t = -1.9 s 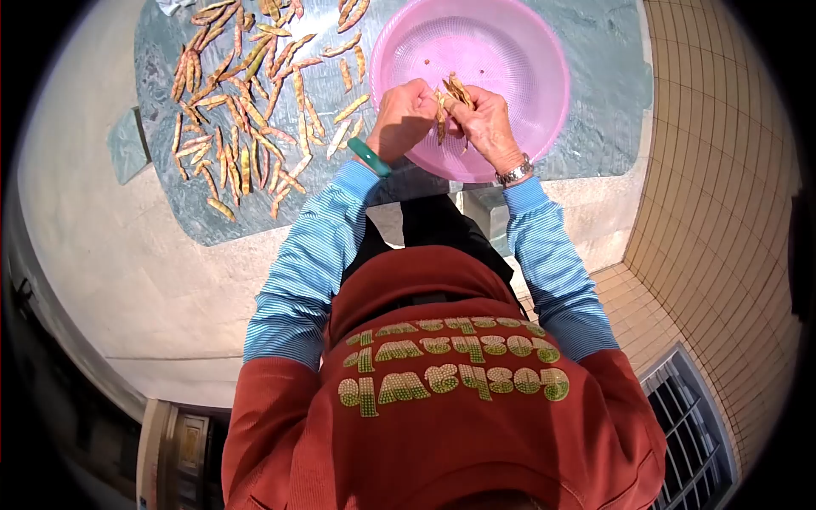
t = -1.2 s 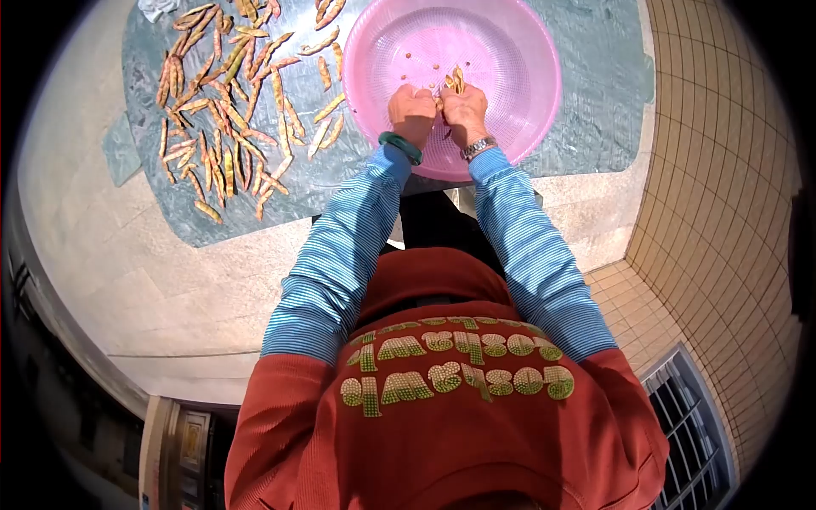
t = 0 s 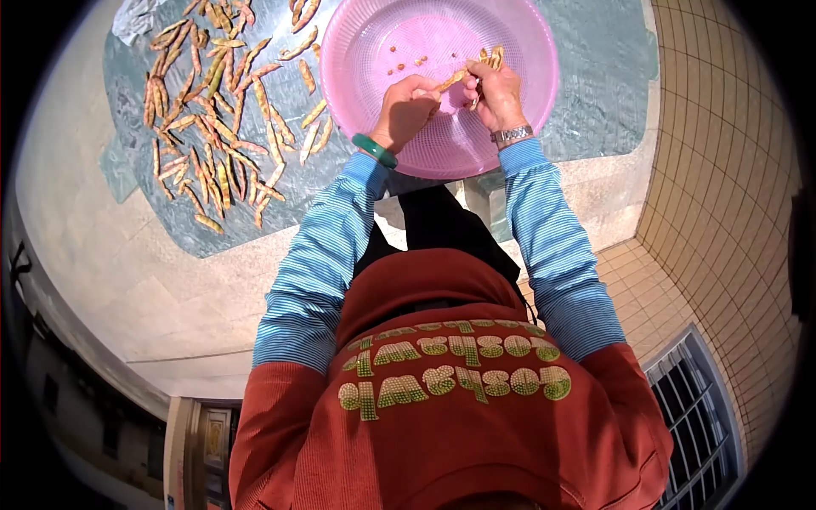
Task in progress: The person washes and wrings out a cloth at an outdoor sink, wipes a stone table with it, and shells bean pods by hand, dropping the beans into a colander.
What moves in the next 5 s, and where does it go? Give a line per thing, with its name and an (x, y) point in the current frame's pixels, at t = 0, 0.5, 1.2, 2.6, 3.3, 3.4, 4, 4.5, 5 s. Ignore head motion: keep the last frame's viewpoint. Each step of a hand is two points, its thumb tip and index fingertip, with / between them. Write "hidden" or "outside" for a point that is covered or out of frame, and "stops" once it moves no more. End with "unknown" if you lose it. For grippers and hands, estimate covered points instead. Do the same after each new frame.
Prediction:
bunch of empty bean husks: (491, 60) (471, 58) (464, 63) (483, 63) (356, 84) (330, 103) (266, 109) (282, 127) (354, 159)
long speckled bean pod: (261, 97) (261, 97) (261, 97) (261, 97) (261, 97) (261, 97) (281, 136) (303, 140) (357, 157)
left hand: (441, 100)/(443, 94) (425, 85)/(429, 97) (432, 86)/(436, 97) (408, 91)/(414, 92) (302, 110)/(309, 113) (268, 116)/(267, 121) (256, 133)/(251, 138) (275, 155)/(280, 147) (328, 164)/(336, 170)
right hand: (470, 63)/(471, 63) (454, 60)/(450, 65) (444, 70)/(447, 71) (466, 61)/(467, 64) (340, 102)/(340, 101) (316, 123)/(315, 122) (252, 124)/(257, 125) (271, 149)/(277, 152) (334, 177)/(339, 176)

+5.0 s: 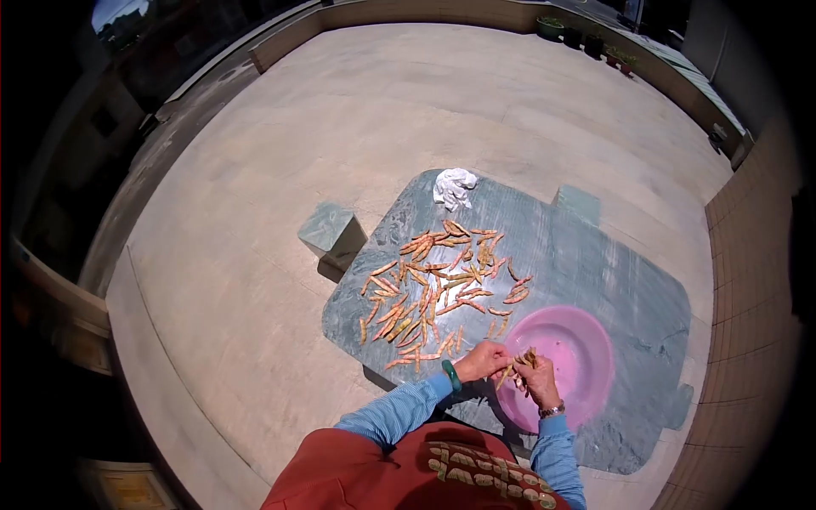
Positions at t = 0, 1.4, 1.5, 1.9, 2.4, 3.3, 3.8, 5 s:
bunch of empty bean husks: (527, 361) (521, 363) (525, 359) (558, 356) (584, 365) (574, 361) (572, 368) (570, 380)
long speckled bean pod: (506, 372) (513, 371) (514, 368) (541, 365) (552, 372) (544, 378) stops
left hand: (510, 359)/(508, 365) (506, 362)/(503, 362) (511, 358)/(510, 359) (547, 359)/(540, 362) (562, 358)/(561, 365) (557, 365)/(557, 367) (553, 370)/(553, 375) (541, 375)/(538, 380)
right hand: (515, 362)/(514, 364) (510, 364)/(509, 368) (517, 362)/(515, 364) (550, 361)/(546, 363) (570, 367)/(565, 367) (564, 358)/(562, 362) (561, 369)/(555, 372) (556, 379)/(555, 381)

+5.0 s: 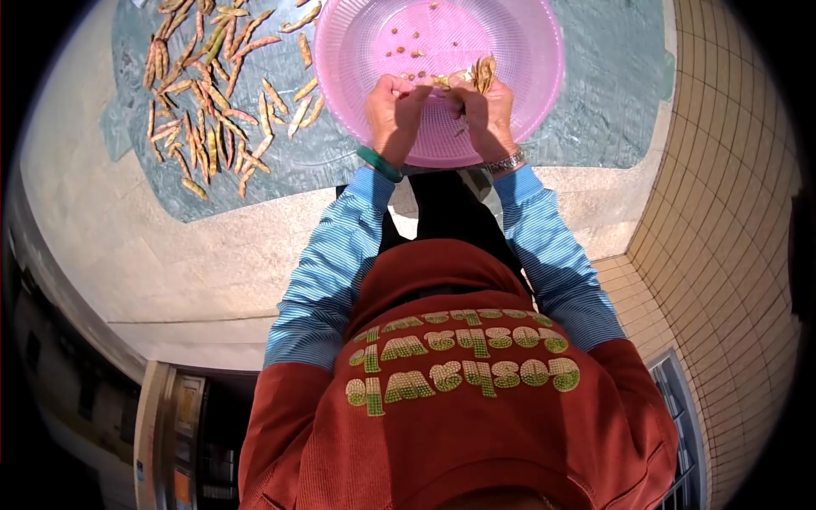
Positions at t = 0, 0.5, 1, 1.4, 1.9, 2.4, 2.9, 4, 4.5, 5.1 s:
bunch of empty bean husks: (483, 74) (471, 79) (497, 66) (447, 86) (453, 71) (449, 74) (447, 75) (456, 71) (472, 63) (471, 66)
long speckled bean pod: (439, 83) (438, 87) (428, 75) (425, 90) (434, 87) (427, 85) (430, 87) (433, 84) (430, 82) (415, 84)
left hand: (423, 81)/(422, 90) (435, 91)/(440, 103) (425, 89)/(433, 98) (424, 85)/(422, 107) (436, 88)/(433, 97) (426, 87)/(432, 94) (427, 89)/(431, 98) (427, 91)/(427, 95) (419, 84)/(426, 88) (403, 82)/(404, 81)
right hand: (453, 79)/(453, 84) (443, 89)/(444, 96) (468, 70)/(464, 71) (431, 93)/(430, 81) (433, 86)/(432, 90) (433, 87)/(431, 81) (434, 88)/(432, 85) (438, 88)/(437, 92) (451, 80)/(440, 86) (445, 81)/(440, 87)

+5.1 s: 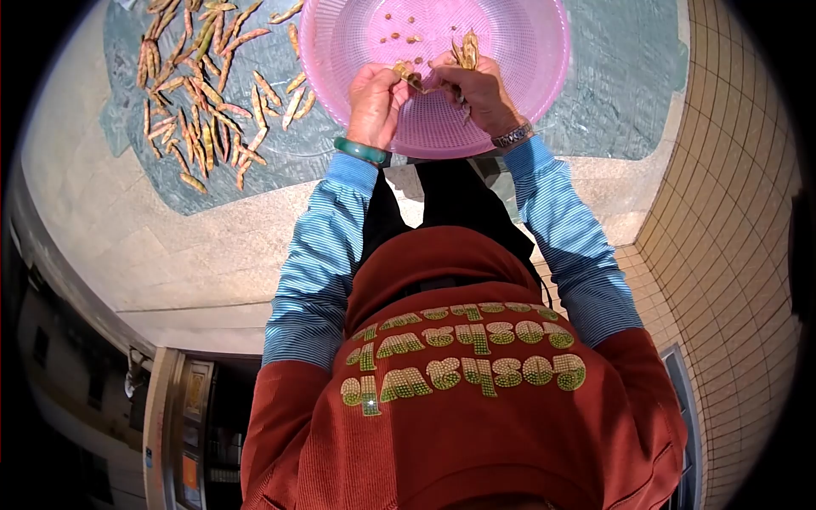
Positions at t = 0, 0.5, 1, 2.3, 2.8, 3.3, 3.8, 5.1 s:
bunch of empty bean husks: (467, 52) (454, 63) (457, 64) (429, 65) (340, 116) (300, 74) (336, 68) (419, 63)
long speckled bean pod: (407, 73) (423, 66) (427, 69) (414, 69) (314, 130) hidden hidden hidden
short yellow-orange bean pod: (294, 42) (294, 42) (294, 42) (294, 42) (294, 42) (282, 81) (320, 78) (398, 53)
left hand: (395, 71)/(396, 69) (420, 73)/(413, 59) (425, 67)/(421, 62) (402, 76)/(408, 68) (283, 55)/(274, 57) (262, 72)/(265, 71) (303, 86)/(307, 85) (386, 74)/(379, 77)
right hand: (438, 69)/(434, 75) (430, 83)/(432, 86) (435, 87)/(438, 89) (411, 86)/(411, 90) (323, 140)/(326, 130) (269, 98)/(270, 97) (309, 84)/(316, 87) (398, 71)/(396, 68)

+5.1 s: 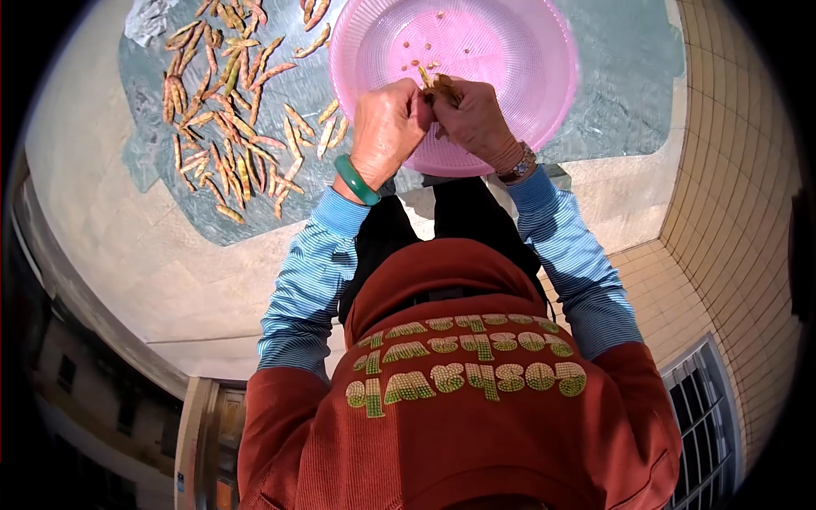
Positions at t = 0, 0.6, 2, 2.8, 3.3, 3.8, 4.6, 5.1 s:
bunch of empty bean husks: (447, 89) (486, 60) (442, 70) (435, 46) (410, 57) (326, 116) (316, 119) (366, 71)
short yellow-orange bean pod: (426, 80) (414, 91) (420, 85) (391, 79) stops
curved speckled bean pod: (314, 45) (314, 45) (314, 45) (314, 45) (307, 43) (289, 125) (293, 141) (305, 131)
left hand: (420, 101)/(414, 104) (403, 77)/(410, 86) (417, 90)/(418, 85) (289, 95)/(289, 92) (305, 53)/(299, 49) (282, 125)/(295, 126) (288, 138)/(294, 143) (299, 130)/(307, 133)
right hand: (431, 98)/(426, 95) (483, 71)/(482, 75) (419, 87)/(423, 90) (417, 55)/(427, 56) (386, 69)/(389, 68) (307, 124)/(309, 128) (301, 128)/(309, 135) (360, 84)/(371, 60)

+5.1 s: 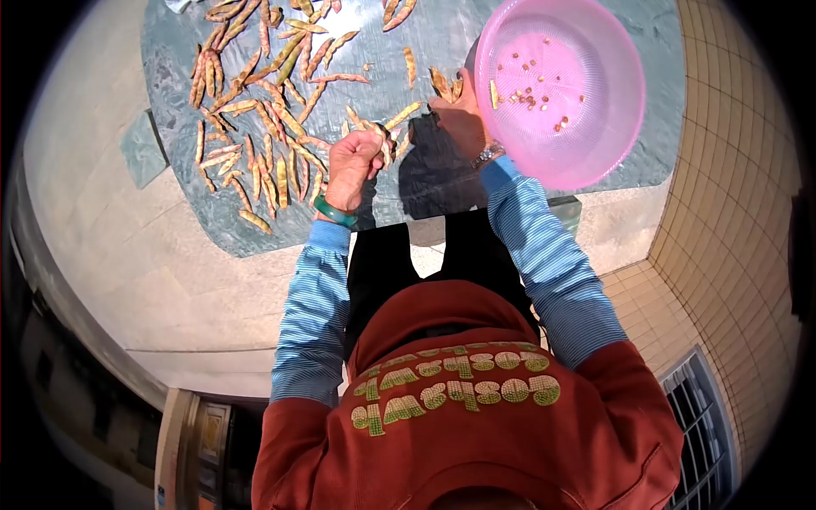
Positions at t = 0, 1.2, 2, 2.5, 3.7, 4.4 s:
curved speckled bean pod: (381, 138) (486, 120) (544, 105) (557, 116) (560, 119) (569, 112)
left hand: (379, 136)/(385, 140) (481, 108)/(478, 117) (534, 109)/(526, 110) (543, 111)/(545, 120) (567, 109)/(558, 111) (570, 124)/(568, 128)
right hand: (438, 99)/(451, 77) (495, 114)/(495, 122) (558, 112)/(552, 122) (562, 116)/(562, 126) (568, 120)/(565, 127) (576, 113)/(572, 116)

